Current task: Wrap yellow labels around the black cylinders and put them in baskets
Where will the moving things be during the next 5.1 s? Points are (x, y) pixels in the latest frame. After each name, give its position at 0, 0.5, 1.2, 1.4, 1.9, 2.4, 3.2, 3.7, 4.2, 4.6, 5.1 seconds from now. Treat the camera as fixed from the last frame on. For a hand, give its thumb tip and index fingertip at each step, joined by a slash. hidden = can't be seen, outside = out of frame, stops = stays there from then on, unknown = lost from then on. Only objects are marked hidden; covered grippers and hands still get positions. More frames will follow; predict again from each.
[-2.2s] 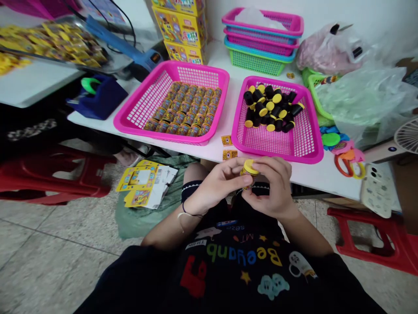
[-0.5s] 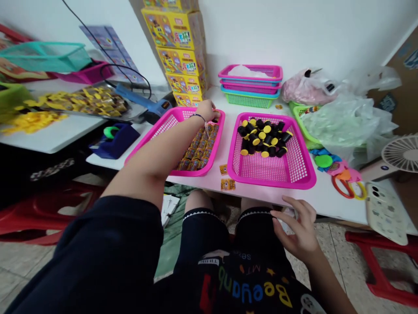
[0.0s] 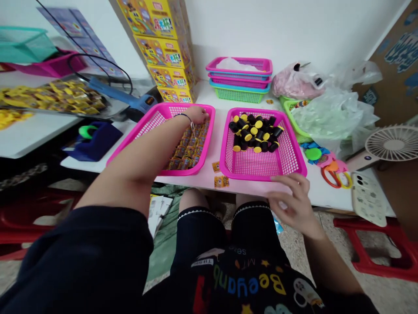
black cylinder with yellow cap: hidden (273, 142) (274, 192) (274, 196) (257, 198) (243, 205) (237, 215) (232, 209) (229, 211) (232, 214) (232, 219)
yellow label sleeve: hidden (221, 178) (221, 179) (221, 193) (235, 210) (234, 211) (227, 218) (232, 215) (227, 217) hidden hidden
left hand: (213, 115)/(209, 113) (222, 192)/(231, 188) (213, 188)/(224, 179) (220, 194)/(221, 191) (236, 210)/(234, 197) (233, 213)/(239, 201) (240, 222)/(242, 208) (238, 219)/(231, 187) (244, 218)/(238, 182) (247, 223)/(245, 182) (250, 230)/(253, 184)
right hand: (273, 192)/(267, 192) (271, 151)/(269, 145) (270, 202)/(273, 183) (279, 200)/(276, 190) (257, 200)/(258, 186) (244, 208)/(242, 195) (242, 224)/(240, 210) (230, 226)/(231, 203) (230, 221)/(222, 214) (232, 225)/(227, 223) (233, 231)/(227, 224)

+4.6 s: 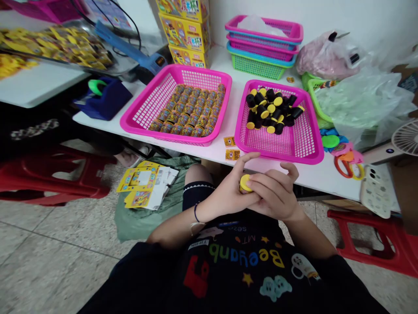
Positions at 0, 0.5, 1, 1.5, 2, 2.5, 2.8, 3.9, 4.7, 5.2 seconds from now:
black cylinder with yellow cap: (246, 184) (246, 188) (247, 191) (244, 194) (246, 190) (247, 182) (249, 167) hidden (213, 89) (213, 89)
black cylinder with yellow cap: hidden hidden hidden hidden hidden hidden hidden (283, 124) (280, 136) (273, 177)
left hand: (259, 194)/(261, 155) (262, 200)/(269, 158) (267, 201)/(261, 155) (261, 215)/(281, 179) (259, 211)/(279, 174) (264, 200)/(267, 160) (260, 177)/(258, 169) (234, 66)/(220, 67) (226, 166)/(238, 164) (230, 164)/(231, 160)
right hand: (244, 195)/(241, 191) (244, 200)/(241, 191) (252, 199)/(243, 202) (254, 202)/(242, 206) (254, 201)/(241, 197) (253, 195)/(243, 188) (253, 176)/(248, 168) (284, 131)/(277, 126) (280, 142)/(279, 131) (274, 180)/(273, 169)

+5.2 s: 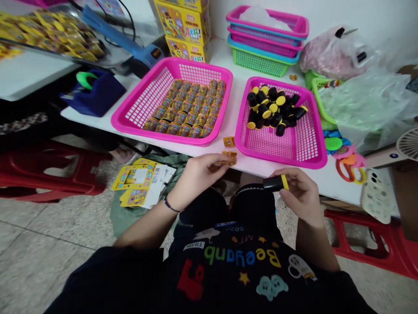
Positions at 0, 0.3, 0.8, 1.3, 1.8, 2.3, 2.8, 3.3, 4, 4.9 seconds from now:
black cylinder with yellow cap: (276, 183) (268, 173) (260, 179) (253, 186) (247, 183) (245, 183) (246, 187) (243, 181) (240, 186) (208, 64)
yellow label sleeve: (228, 159) (240, 182) (243, 184) (243, 190) (242, 185) (242, 188) (242, 191) (241, 185) hidden hidden
left hand: (230, 168)/(231, 163) (241, 183)/(239, 175) (243, 187)/(249, 179) (249, 199)/(253, 179) (250, 193)/(250, 174) (262, 195)/(256, 157) (263, 198)/(255, 157) (258, 186)/(253, 150) (256, 197)/(250, 152) (218, 77)/(211, 66)
right hand: (276, 187)/(276, 175) (268, 178)/(270, 161) (263, 180)/(262, 168) (255, 196)/(254, 181) (270, 185)/(263, 176) (247, 193)/(247, 175) (239, 202)/(246, 184) (240, 191)/(238, 177) (244, 197)/(238, 191) (285, 182)/(288, 178)

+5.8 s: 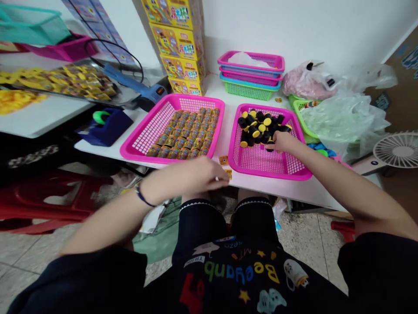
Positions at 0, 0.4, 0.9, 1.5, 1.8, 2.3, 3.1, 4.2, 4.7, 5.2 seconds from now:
black cylinder with yellow cap: (270, 145) (272, 147) (274, 187) (255, 200) (264, 198) (254, 202) (244, 209) (239, 207) (242, 208) (243, 212)
yellow label sleeve: (227, 174) (224, 177) (238, 193) (245, 206) (245, 204) (244, 207) (239, 208) (237, 208) (241, 211) (242, 215)
right hand: (267, 145)/(271, 142) (271, 153)/(268, 144) (275, 190)/(283, 178) (259, 195)/(256, 179) (271, 193)/(267, 175) (260, 198)/(258, 183) (249, 211)/(250, 194) (250, 208)/(254, 201) (246, 213)/(245, 197) (244, 218)/(249, 202)

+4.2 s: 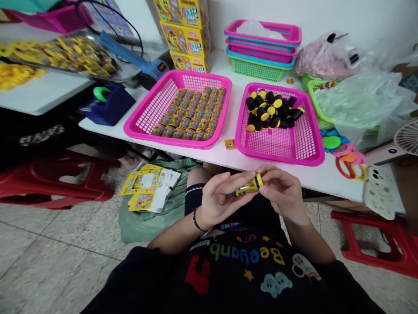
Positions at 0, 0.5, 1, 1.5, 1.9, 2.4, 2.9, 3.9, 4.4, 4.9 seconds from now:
black cylinder with yellow cap: (250, 185) (252, 187) (253, 190) (245, 178) (242, 183) (238, 186) (237, 184) (197, 83) (198, 86) (200, 90)
yellow label sleeve: (246, 188) (250, 191) (251, 195) (243, 182) (241, 193) hidden hidden hidden hidden hidden
black cylinder with yellow cap: hidden hidden hidden hidden hidden hidden hidden hidden (278, 113) (269, 117)
left hand: (256, 200)/(233, 178) (250, 202)/(244, 197) (251, 207)/(249, 192) (258, 190)/(218, 143) (256, 190)/(253, 166) (250, 202)/(251, 173) (252, 199)/(252, 168) (207, 85)/(199, 81) (217, 82)/(212, 82) (240, 165)/(237, 151)
right hand: (259, 189)/(262, 182) (255, 194)/(253, 179) (252, 198)/(257, 184) (242, 193)/(247, 170) (242, 188)/(240, 173) (238, 200)/(234, 189) (239, 196)/(235, 186) (294, 184)/(292, 180) (271, 121)/(269, 115) (272, 125)/(269, 115)

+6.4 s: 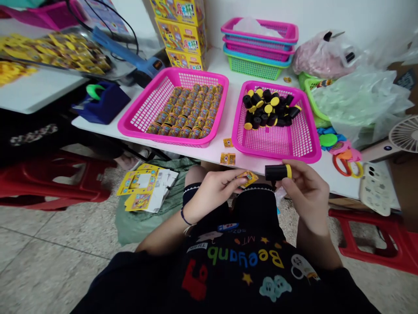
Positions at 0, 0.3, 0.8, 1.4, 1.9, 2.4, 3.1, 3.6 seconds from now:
black cylinder with yellow cap: (278, 172) (267, 167) (260, 175) (248, 182) (246, 174) (243, 171) (239, 184) (236, 183)
yellow label sleeve: (247, 178) (245, 175) (244, 181) (239, 184) (240, 177) (241, 177) (235, 189) (233, 188)
left hand: (246, 179)/(251, 170) (239, 180)/(249, 160) (236, 179)/(251, 158) (249, 195)/(251, 165) (247, 186)/(242, 164) (249, 181)/(233, 153) (258, 202)/(260, 169) (253, 196)/(257, 160)
right hand: (278, 178)/(282, 163) (271, 170)/(272, 156) (265, 181)/(264, 162) (255, 191)/(248, 170) (248, 186)/(252, 164) (241, 182)/(241, 167) (231, 198)/(236, 185) (240, 197)/(236, 185)

